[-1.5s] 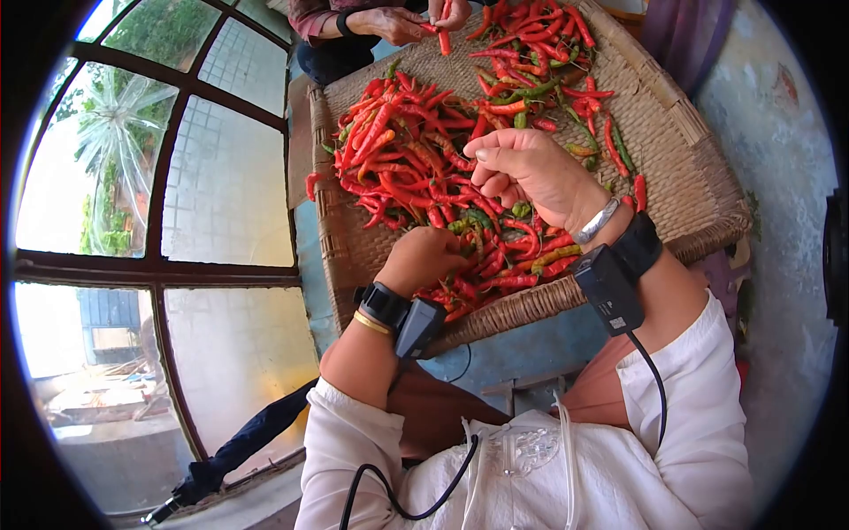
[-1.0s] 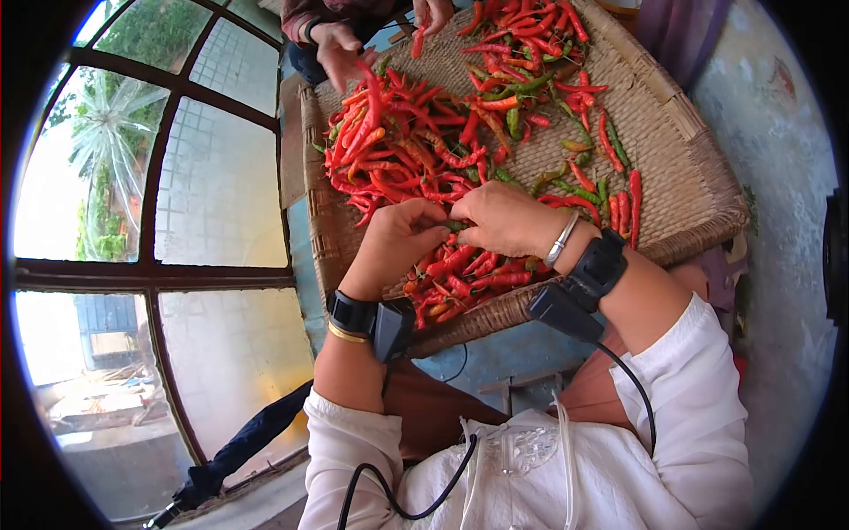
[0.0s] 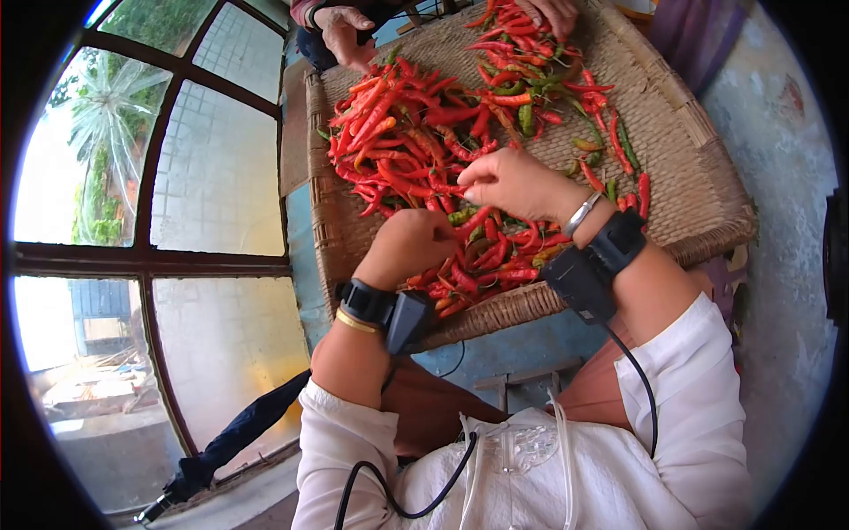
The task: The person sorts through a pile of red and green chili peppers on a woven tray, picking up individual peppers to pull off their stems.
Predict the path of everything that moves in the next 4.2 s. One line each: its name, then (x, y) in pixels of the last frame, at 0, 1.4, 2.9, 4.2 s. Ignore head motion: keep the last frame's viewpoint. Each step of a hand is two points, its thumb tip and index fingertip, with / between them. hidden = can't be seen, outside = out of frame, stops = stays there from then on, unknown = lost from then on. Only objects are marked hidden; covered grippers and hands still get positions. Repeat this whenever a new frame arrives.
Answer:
left hand: (448, 247)/(445, 240) (420, 225)/(419, 218) (424, 237)/(428, 229) (392, 175)/(396, 159)
right hand: (467, 193)/(464, 184) (467, 195)/(462, 180) (434, 179)/(429, 171) (483, 79)/(480, 83)

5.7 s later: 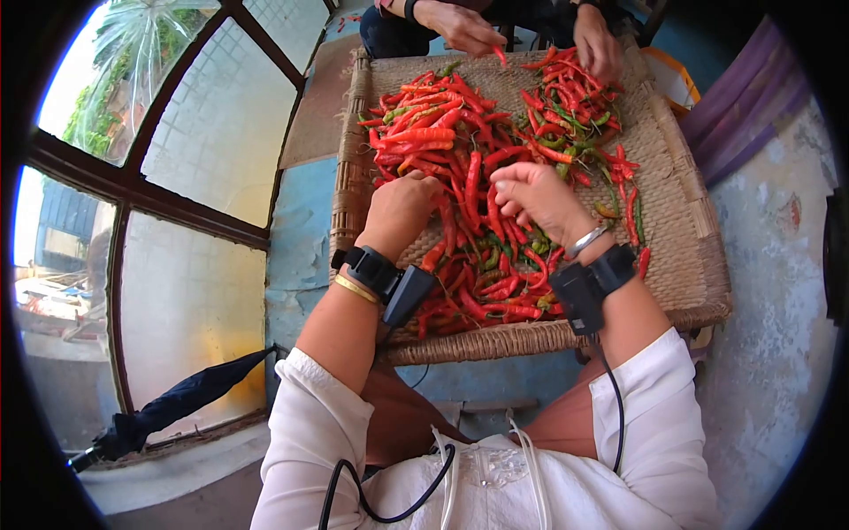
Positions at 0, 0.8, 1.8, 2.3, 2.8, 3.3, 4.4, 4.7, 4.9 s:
long curved red chili pepper: hidden hidden (500, 222) (506, 204) (476, 209) hidden hidden hidden hidden
left hand: (427, 204)/(436, 195) (466, 209)/(467, 187) (493, 221)/(481, 214) (488, 207)/(484, 213) (492, 224)/(491, 223) (480, 254)/(461, 248) (454, 208)/(453, 190) (455, 222)/(454, 213) (473, 219)/(471, 210)
right hand: (498, 185)/(493, 182) (568, 125)/(563, 121) (495, 198)/(492, 195) (510, 170)/(509, 181) (478, 204)/(471, 194) (564, 130)/(554, 131) (564, 136)/(549, 146) (497, 191)/(493, 189) (486, 206)/(483, 199)

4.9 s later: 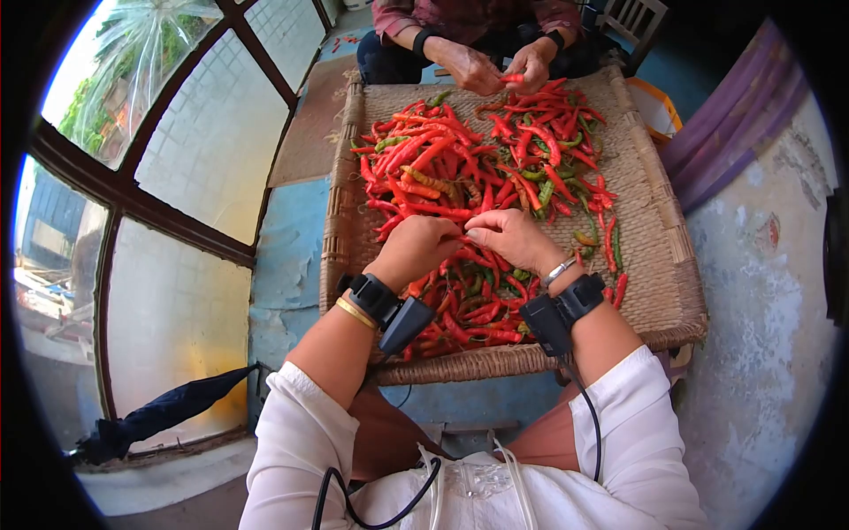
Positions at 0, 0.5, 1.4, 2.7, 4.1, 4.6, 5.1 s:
orange-red chili pepper: (463, 237) (552, 154) hidden hidden hidden hidden hidden
orange-green chili pepper: hidden hidden hidden hidden (484, 209) (484, 209) (475, 230)
left hand: (459, 248)/(456, 239) (439, 238)/(441, 224) (444, 239)/(443, 228) (458, 245)/(448, 231) (465, 247)/(461, 229) (461, 260)/(457, 249) (467, 244)/(461, 226)
right hand: (471, 236)/(468, 229) (563, 155)/(547, 168) (558, 161)/(549, 165) (487, 215)/(490, 207) (476, 233)/(465, 232) (522, 184)/(518, 199) (483, 235)/(484, 223)

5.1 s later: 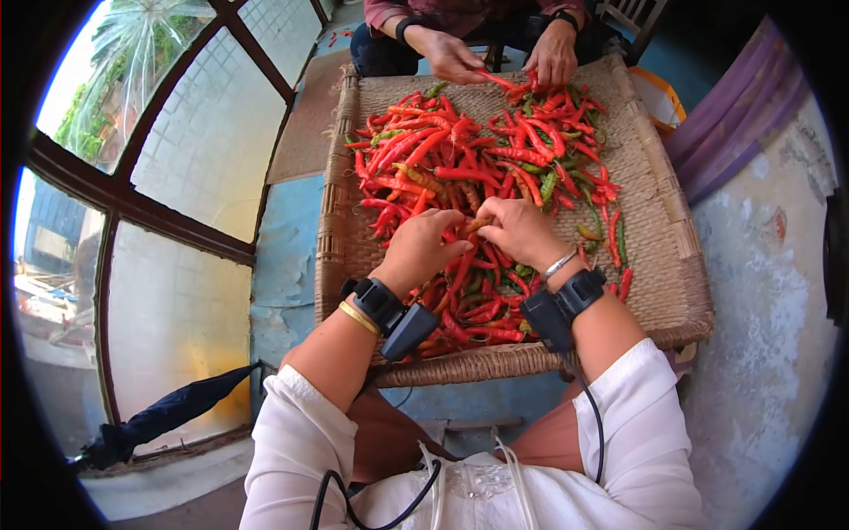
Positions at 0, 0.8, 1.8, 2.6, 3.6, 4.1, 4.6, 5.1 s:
left hand: (465, 240)/(459, 222) (461, 248)/(461, 235) (436, 208)/(436, 194) (447, 224)/(444, 211) (458, 250)/(449, 239) (456, 247)/(455, 226) (463, 239)/(458, 231) (458, 245)/(461, 226)
right hand: (482, 231)/(483, 218) (504, 221)/(484, 209) (563, 155)/(553, 161) (483, 213)/(480, 208) (556, 151)/(549, 148) (496, 228)/(498, 215) (487, 204)/(482, 202) (502, 189)/(502, 180)

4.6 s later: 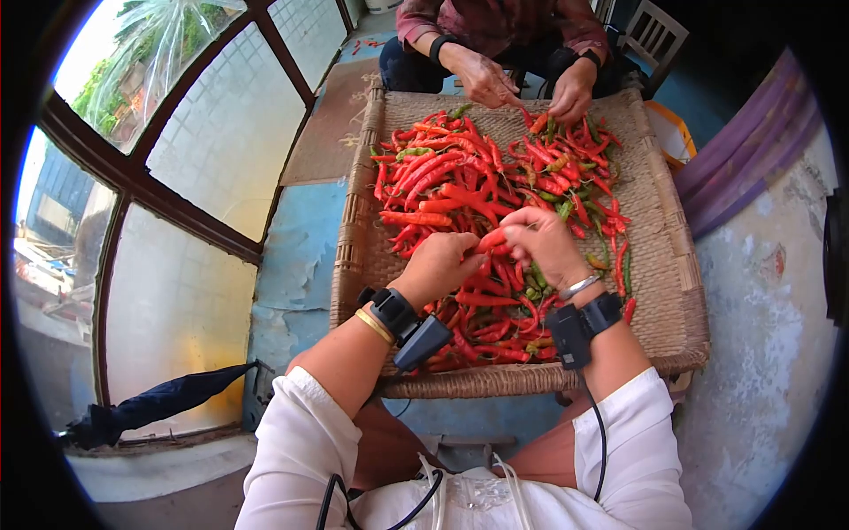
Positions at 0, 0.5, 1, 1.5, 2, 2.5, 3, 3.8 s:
thick red chili pepper: hidden hidden (477, 215) (498, 227) (499, 230) (572, 171) stops
left hand: (482, 260)/(477, 251) (475, 265)/(480, 247) (457, 242)/(454, 199) (482, 263)/(488, 240) (485, 260)/(482, 246) (464, 253)/(463, 232) (475, 261)/(467, 250) (457, 249)/(460, 217)
right hand: (508, 229)/(503, 226) (522, 215)/(521, 206) (489, 257)/(489, 222) (500, 232)/(496, 227) (507, 228)/(500, 222) (551, 202)/(541, 205) (498, 240)/(495, 235) (514, 223)/(506, 226)

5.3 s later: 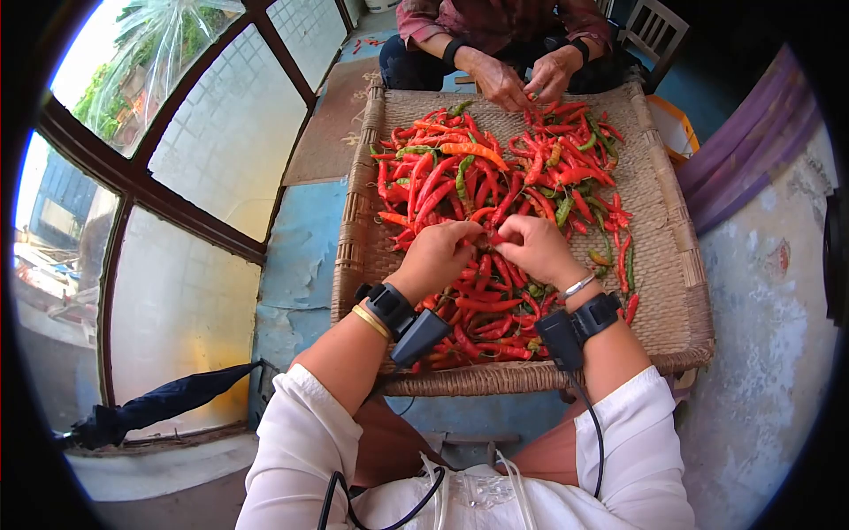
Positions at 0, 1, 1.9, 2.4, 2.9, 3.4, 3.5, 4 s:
brownish orange chili pepper: hidden hidden hidden (505, 267) (561, 169) hidden hidden hidden
left hand: (473, 248)/(476, 234) (481, 266)/(488, 259) (479, 263)/(481, 243) (500, 272)/(507, 254) (469, 271)/(470, 258) (463, 280)/(471, 268) (470, 274)/(475, 262) (498, 268)/(498, 237)
right hand: (503, 255)/(506, 246) (502, 227)/(496, 229) (496, 256)/(501, 249) (516, 281)/(515, 271) (583, 193)/(562, 198) (580, 195)/(573, 183) (593, 189)/(590, 167) (498, 252)/(498, 253)

